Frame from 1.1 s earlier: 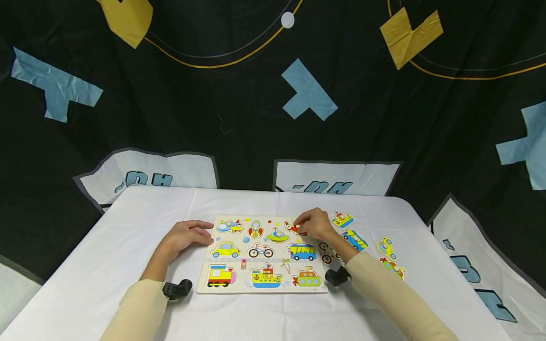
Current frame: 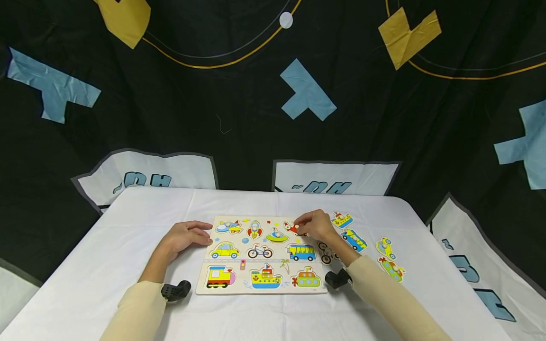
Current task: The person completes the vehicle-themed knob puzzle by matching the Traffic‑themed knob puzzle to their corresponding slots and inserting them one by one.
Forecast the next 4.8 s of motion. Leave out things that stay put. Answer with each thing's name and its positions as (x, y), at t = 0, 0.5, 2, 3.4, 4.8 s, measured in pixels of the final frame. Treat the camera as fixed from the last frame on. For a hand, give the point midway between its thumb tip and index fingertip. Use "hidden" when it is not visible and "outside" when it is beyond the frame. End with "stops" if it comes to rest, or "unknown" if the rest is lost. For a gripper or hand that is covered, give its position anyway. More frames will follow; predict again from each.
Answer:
yellow car puzzle piece: (386, 248) (386, 248) (386, 248) (383, 247) (325, 232)
right hand: (290, 225) (308, 216) (374, 237) (376, 240) (318, 229)

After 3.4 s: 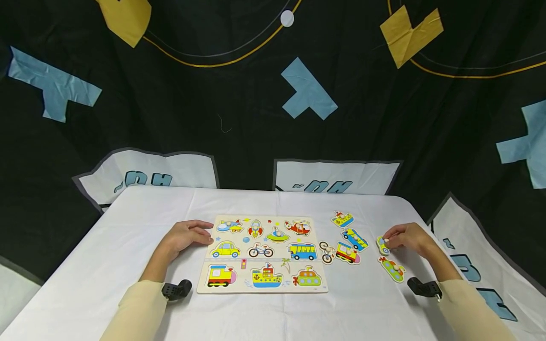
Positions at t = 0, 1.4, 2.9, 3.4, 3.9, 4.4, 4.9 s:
yellow car puzzle piece: (384, 246) (326, 231) (249, 238) (228, 248) stops
right hand: (377, 240) (319, 228) (244, 236) (226, 244) (221, 245) stops

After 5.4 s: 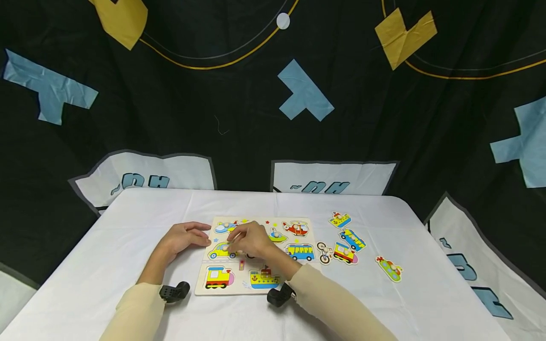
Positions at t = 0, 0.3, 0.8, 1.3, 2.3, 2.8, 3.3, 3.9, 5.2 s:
bicycle puzzle piece: (324, 253) (324, 253) (324, 253) (324, 253) (324, 253) (325, 253) (324, 252) (321, 246) (275, 244)
right hand: (223, 244) (239, 234) (270, 222) (300, 223) (317, 246) (317, 250) (317, 249) (313, 241) (264, 242)

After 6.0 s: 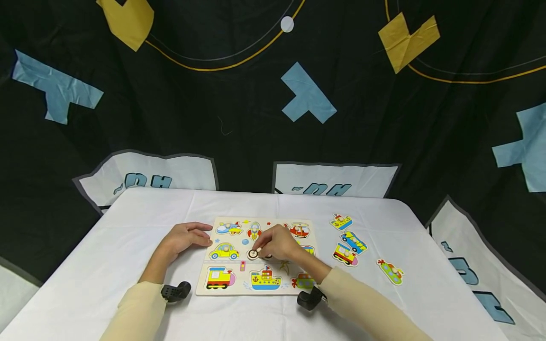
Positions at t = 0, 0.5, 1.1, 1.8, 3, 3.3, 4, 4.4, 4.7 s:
right hand: (252, 251) (250, 253) (253, 247) (288, 232) (346, 231) stops

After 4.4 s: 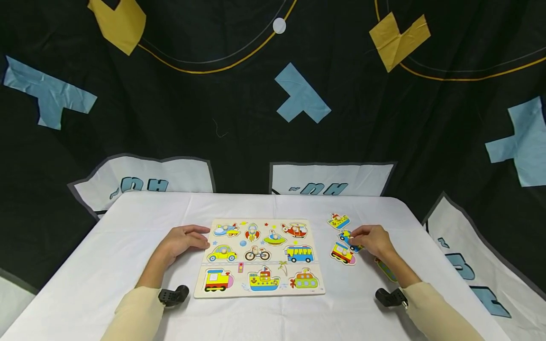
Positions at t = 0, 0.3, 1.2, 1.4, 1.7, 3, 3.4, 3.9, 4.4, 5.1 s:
blue bus puzzle piece: (351, 241) (350, 238) (324, 239) (319, 242) (311, 249) (299, 253) stops
right hand: (343, 238) (343, 234) (316, 236) (311, 239) (303, 245) (291, 252) (295, 248) (315, 236) (331, 239) (334, 252)

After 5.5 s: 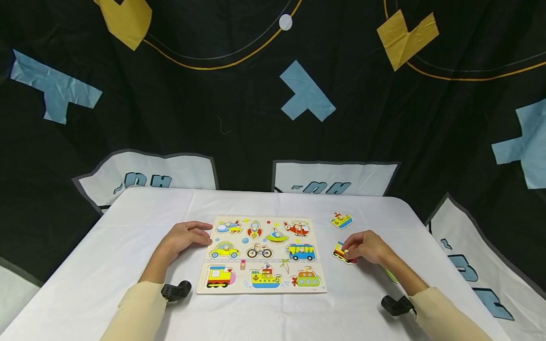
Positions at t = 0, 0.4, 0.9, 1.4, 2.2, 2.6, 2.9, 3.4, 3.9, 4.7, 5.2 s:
red and yellow train puzzle piece: (346, 253) (345, 253) (339, 248) (318, 245) (281, 248) (263, 259) (248, 263) (228, 272) (221, 276) stops
right hand: (336, 252) (337, 252) (330, 245) (309, 243) (273, 247) (256, 257) (242, 262) (223, 270) (215, 275) stops

